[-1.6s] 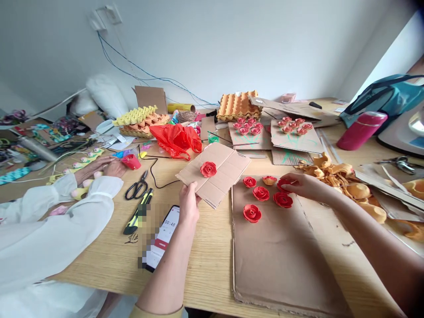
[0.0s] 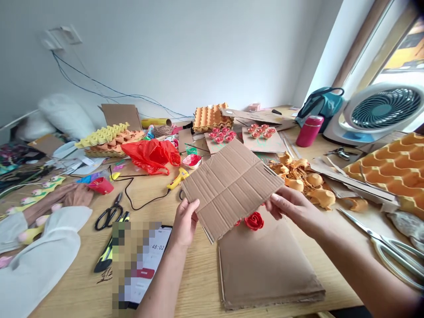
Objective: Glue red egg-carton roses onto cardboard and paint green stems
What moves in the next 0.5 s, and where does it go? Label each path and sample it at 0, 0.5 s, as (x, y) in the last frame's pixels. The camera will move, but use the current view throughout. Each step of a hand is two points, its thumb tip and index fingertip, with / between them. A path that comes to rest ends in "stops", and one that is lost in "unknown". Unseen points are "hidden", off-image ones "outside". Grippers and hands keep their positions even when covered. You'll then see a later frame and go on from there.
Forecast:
small cardboard sheet: (231, 187) (234, 200)
right hand: (268, 196)/(269, 206) (278, 198)/(285, 214)

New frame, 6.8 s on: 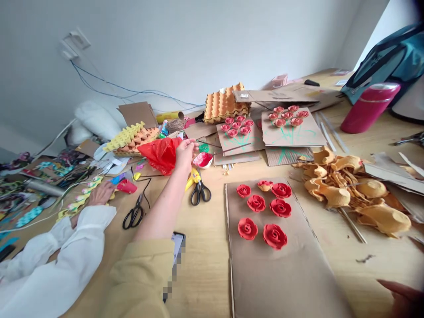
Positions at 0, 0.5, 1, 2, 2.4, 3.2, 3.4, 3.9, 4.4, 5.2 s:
red egg-carton rose: (248, 229) (248, 229) (248, 229) (248, 229) (248, 229) (242, 217) (242, 211) stops
left hand: (194, 145)/(196, 142) (245, 227)/(237, 206) (242, 200)/(242, 184) (240, 195)/(242, 184) (258, 241)/(255, 211) (247, 226)/(245, 206) (246, 219)/(245, 201) (245, 213)/(244, 196) (246, 216)/(242, 197) (243, 192)/(245, 181)

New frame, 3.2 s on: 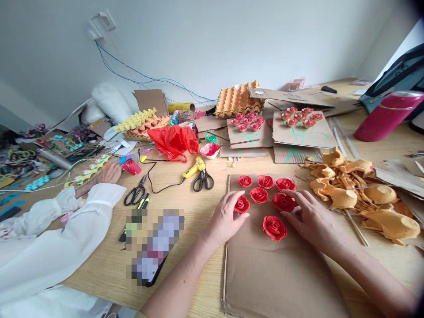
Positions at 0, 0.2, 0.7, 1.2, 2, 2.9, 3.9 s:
red egg-carton rose: (241, 205) (242, 200) (242, 196) (241, 198) (240, 199) (241, 199) (248, 217)
left hand: (245, 214)/(246, 194) (245, 208)/(247, 189) (245, 203)/(246, 185) (245, 205)/(244, 186) (245, 182)/(249, 172) (246, 211)/(244, 189) (253, 228)/(251, 210)
right hand: (283, 209)/(280, 194) (283, 210)/(281, 194) (283, 211)/(281, 195) (282, 211)/(281, 195) (283, 182)/(286, 174) (274, 236)/(268, 216) (275, 236)/(270, 215)

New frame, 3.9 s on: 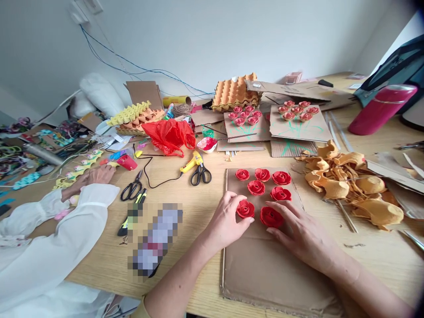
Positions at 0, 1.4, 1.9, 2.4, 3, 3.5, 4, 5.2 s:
red egg-carton rose: (282, 178) (282, 178) (282, 178) (282, 178) (282, 178) (282, 178) (282, 178) (284, 190)
red egg-carton rose: (281, 194) (281, 194) (283, 195) (284, 194) (276, 198) (236, 188) (238, 190) (240, 190)
left hand: (250, 219)/(249, 202) (249, 204)/(247, 190) (260, 199)/(259, 182) (262, 197)/(261, 182) (280, 213)/(288, 191) (239, 196)/(240, 180) (243, 199)/(241, 185) (235, 191)/(238, 181)
right hand: (271, 226)/(266, 206) (294, 203)/(293, 189) (281, 202)/(281, 186) (283, 201)/(284, 186) (282, 211)/(281, 188) (284, 220)/(278, 199) (276, 228)/(267, 206) (279, 197)/(280, 177)

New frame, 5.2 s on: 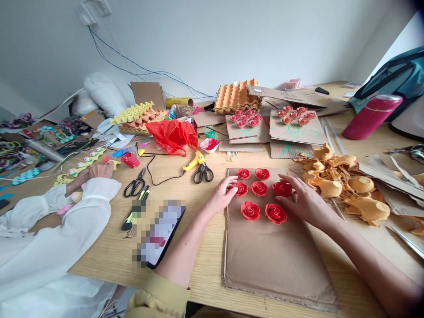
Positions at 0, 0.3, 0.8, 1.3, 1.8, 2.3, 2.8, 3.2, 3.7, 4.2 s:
left hand: (236, 189)/(239, 179) (233, 188)/(237, 183) (230, 184)/(233, 182) (235, 177)/(239, 168) (240, 180)/(246, 167) (242, 180)/(245, 168) (246, 179)/(249, 167) (246, 179)/(249, 166) (239, 186)/(242, 174) (241, 198)/(244, 182)
right hand: (278, 194)/(279, 177) (289, 194)/(286, 181) (275, 225)/(268, 200) (277, 178)/(273, 167) (263, 178)/(257, 167) (264, 178)/(258, 166) (266, 178)/(261, 166) (266, 177)/(261, 164) (283, 186)/(278, 173) (281, 194)/(274, 180)

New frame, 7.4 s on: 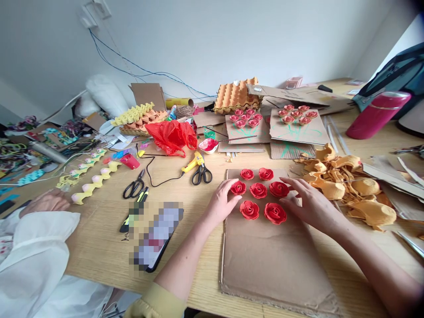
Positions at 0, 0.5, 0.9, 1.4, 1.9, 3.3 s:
left hand: (239, 196)/(241, 181) (240, 196)/(241, 183) (240, 196)/(241, 183) (239, 193)/(239, 180) (262, 199)/(263, 185) (249, 178)/(252, 170)
right hand: (282, 198)/(279, 181) (283, 198)/(280, 182) (283, 198)/(280, 182) (282, 198)/(281, 181) (283, 196)/(283, 176) (289, 191)/(287, 176)

